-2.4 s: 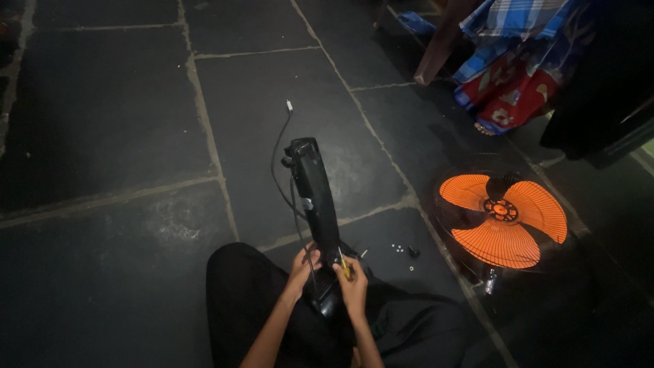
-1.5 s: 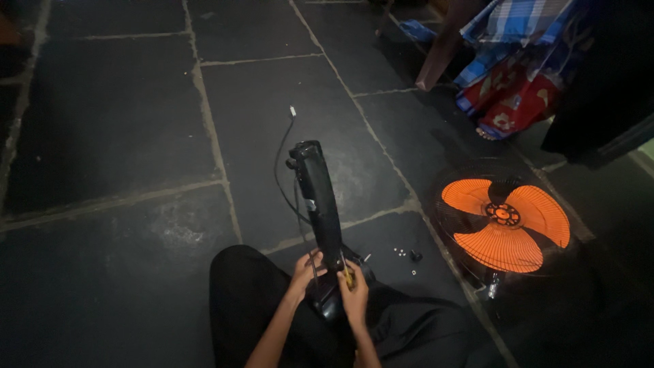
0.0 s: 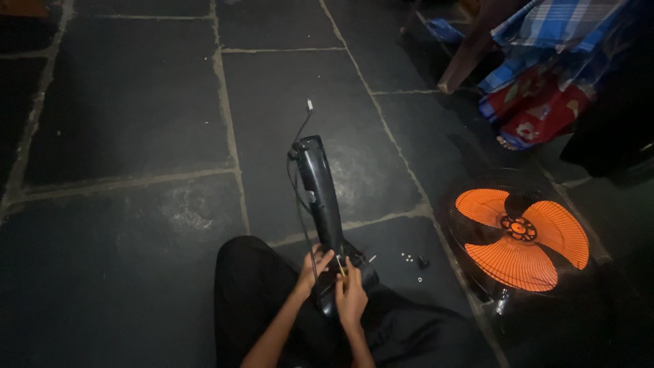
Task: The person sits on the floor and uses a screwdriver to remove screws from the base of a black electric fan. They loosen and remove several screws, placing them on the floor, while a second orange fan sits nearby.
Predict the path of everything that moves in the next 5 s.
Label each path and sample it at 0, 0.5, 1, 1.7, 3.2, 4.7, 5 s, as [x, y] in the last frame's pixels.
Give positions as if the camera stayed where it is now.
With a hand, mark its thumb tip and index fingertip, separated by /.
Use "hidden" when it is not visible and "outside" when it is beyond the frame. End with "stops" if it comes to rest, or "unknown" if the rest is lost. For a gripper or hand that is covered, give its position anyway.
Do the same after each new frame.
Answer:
black fan stand with motor and cord: [328, 221] [324, 221] [324, 220] [346, 228] [346, 232] stops
yellow screwdriver: [341, 269] [338, 270] [347, 270] [365, 274] [363, 298] [368, 291] [360, 300]
left hand: [331, 251]/[328, 245] [329, 248]/[326, 242] [329, 248]/[326, 242] [342, 266]/[340, 251] stops
right hand: [340, 275]/[348, 258] [337, 274]/[349, 257] [340, 272]/[351, 260] [355, 270]/[362, 264] [360, 304]/[363, 294] [364, 297]/[371, 286] [358, 301]/[362, 290]

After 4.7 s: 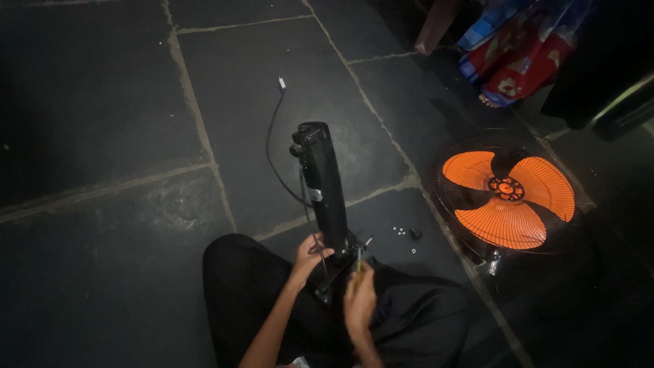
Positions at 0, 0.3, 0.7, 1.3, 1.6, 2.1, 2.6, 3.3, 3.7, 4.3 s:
black fan stand with motor and cord: [331, 213] [333, 212] [331, 212] [330, 210] [331, 209] [330, 215] [382, 225] [402, 225] [407, 227] [411, 241]
yellow screwdriver: [358, 269] [350, 279] [351, 278] [350, 272] [355, 264] [367, 266] [378, 272] [400, 270] [401, 273] [387, 277]
left hand: [332, 250]/[324, 234] [333, 250]/[325, 234] [331, 249]/[325, 232] [329, 247]/[325, 232] [331, 247]/[327, 231] [334, 255]/[323, 238] [362, 266]/[347, 247] [364, 258]/[362, 241] [362, 255]/[364, 240] [379, 295]/[370, 273]
right hand: [355, 275]/[361, 263] [348, 280]/[352, 268] [347, 279]/[350, 268] [348, 275]/[350, 263] [355, 273]/[356, 262] [366, 273]/[363, 266] [374, 274]/[367, 270] [408, 260]/[399, 258] [410, 265]/[401, 263] [398, 278]/[391, 268]

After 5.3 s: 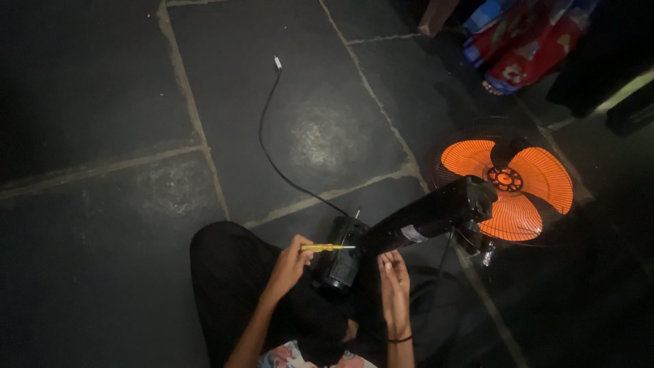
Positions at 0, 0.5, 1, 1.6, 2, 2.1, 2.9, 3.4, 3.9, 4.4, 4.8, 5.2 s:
black fan stand with motor and cord: [401, 229] [396, 223] [402, 224] [400, 220] [395, 217] [395, 217] [404, 222] [399, 219] [397, 219] [406, 229] [420, 250] [429, 263]
yellow screwdriver: [325, 247] [328, 237] [334, 237] [333, 238] [333, 235] [332, 234] [340, 235] [335, 238] [338, 239] [303, 223] [337, 252] [335, 254]
left hand: [310, 250]/[309, 246] [316, 237]/[316, 234] [319, 234]/[320, 233] [316, 230]/[316, 243] [317, 225]/[317, 233] [318, 225]/[317, 230] [327, 231]/[331, 230] [324, 239]/[325, 235] [326, 236]/[332, 232] [302, 230]/[299, 227] [333, 256]/[328, 248] [336, 257]/[328, 254]
right hand: [389, 262]/[391, 246] [377, 260]/[388, 245] [369, 263]/[380, 248] [368, 260]/[379, 248] [367, 260]/[377, 245] [367, 260]/[376, 244] [371, 260]/[380, 247] [372, 256]/[380, 247] [373, 257]/[377, 247] [373, 258]/[394, 246] [383, 251]/[399, 246] [392, 260]/[401, 256]

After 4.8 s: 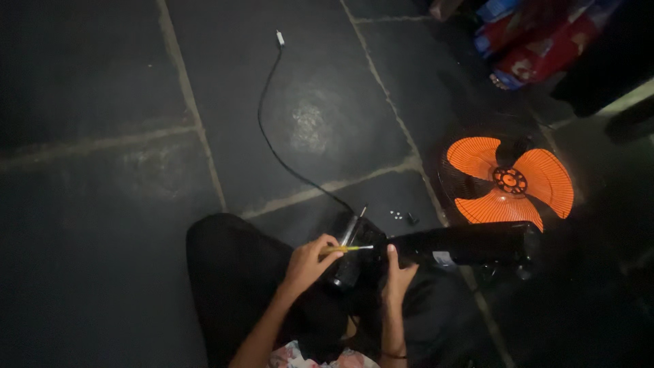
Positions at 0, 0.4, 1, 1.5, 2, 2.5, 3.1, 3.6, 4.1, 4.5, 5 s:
black fan stand with motor and cord: [429, 247] [436, 260] [442, 268] [443, 267] [442, 265] [432, 244] [410, 217] [342, 190] [311, 188] [292, 179] [280, 175]
yellow screwdriver: [344, 248] [342, 251] [356, 259] [356, 258] [365, 250] [351, 245] [323, 239] [307, 194] [319, 195] [328, 196] [340, 197]
left hand: [340, 252]/[334, 244] [343, 255]/[335, 250] [359, 264]/[350, 259] [362, 262]/[353, 257] [374, 255]/[365, 247] [358, 247]/[348, 243] [323, 238]/[320, 236] [318, 213]/[321, 194] [322, 222]/[312, 192] [311, 214]/[306, 195] [305, 207]/[299, 194]
right hand: [391, 247]/[406, 242] [398, 255]/[406, 251] [409, 263]/[414, 250] [410, 262]/[413, 249] [405, 260]/[406, 248] [394, 241]/[393, 228] [377, 230]/[394, 219] [328, 223]/[353, 202] [341, 190]/[332, 186] [304, 190]/[298, 185] [345, 204]/[343, 196]

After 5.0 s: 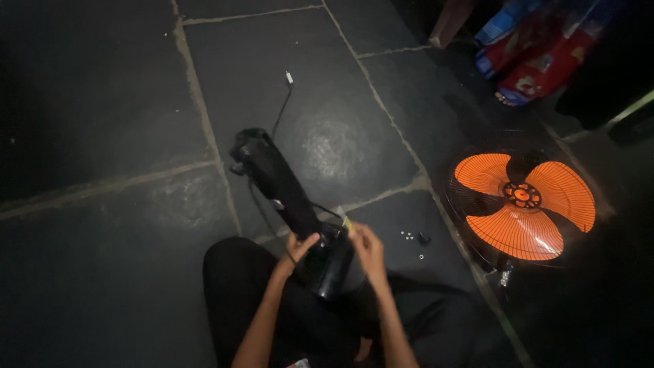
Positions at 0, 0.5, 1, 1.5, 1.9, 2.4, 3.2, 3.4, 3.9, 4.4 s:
yellow screwdriver: [347, 224] [341, 256] [341, 253] [341, 250] [340, 243] [338, 247] [337, 249] [336, 252] [337, 255] [345, 264]
right hand: [351, 231]/[350, 224] [340, 262]/[341, 252] [342, 258]/[341, 249] [345, 257]/[340, 248] [347, 250]/[343, 240] [343, 253]/[347, 246] [344, 253]/[340, 245] [338, 259]/[339, 249] [339, 259]/[339, 255] [348, 268]/[349, 257]

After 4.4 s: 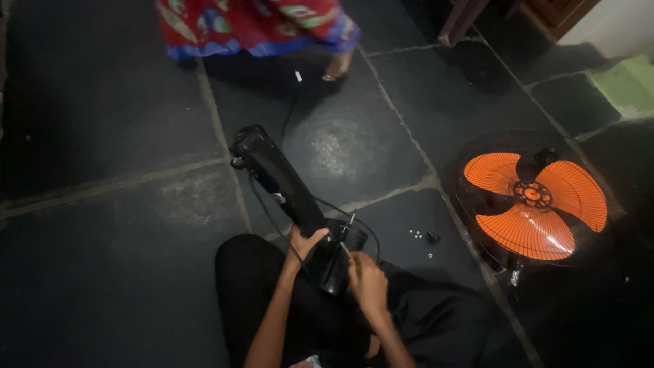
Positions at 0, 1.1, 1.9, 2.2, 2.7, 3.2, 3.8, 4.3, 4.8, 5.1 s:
black fan stand with motor and cord: [297, 200] [294, 202] [293, 198] [295, 199] [290, 198] [284, 197] [309, 205] [318, 212] [369, 224] [429, 249]
yellow screwdriver: [350, 259] [329, 258] [354, 252] [345, 236] [439, 241] [456, 252] [424, 240] [413, 235] [419, 231] hidden
long silver screw: [329, 239] [327, 238] [329, 237] [333, 237] [430, 237] [437, 246] [447, 256] [447, 256] [447, 256] hidden
left hand: [325, 231]/[318, 222] [323, 230]/[319, 225] [321, 228]/[315, 222] [323, 228]/[314, 219] [322, 229]/[312, 221] [317, 227]/[313, 219] [334, 246]/[323, 228] [341, 253]/[323, 233] [371, 263]/[351, 235] [404, 277]/[391, 243]
right hand: [353, 262]/[354, 252] [330, 260]/[327, 251] [339, 248]/[341, 247] [332, 237]/[335, 237] [430, 238]/[434, 236] [451, 246]/[454, 246] [422, 236]/[429, 234] [412, 230]/[417, 235] [415, 225]/[420, 228] [418, 240]/[412, 236]

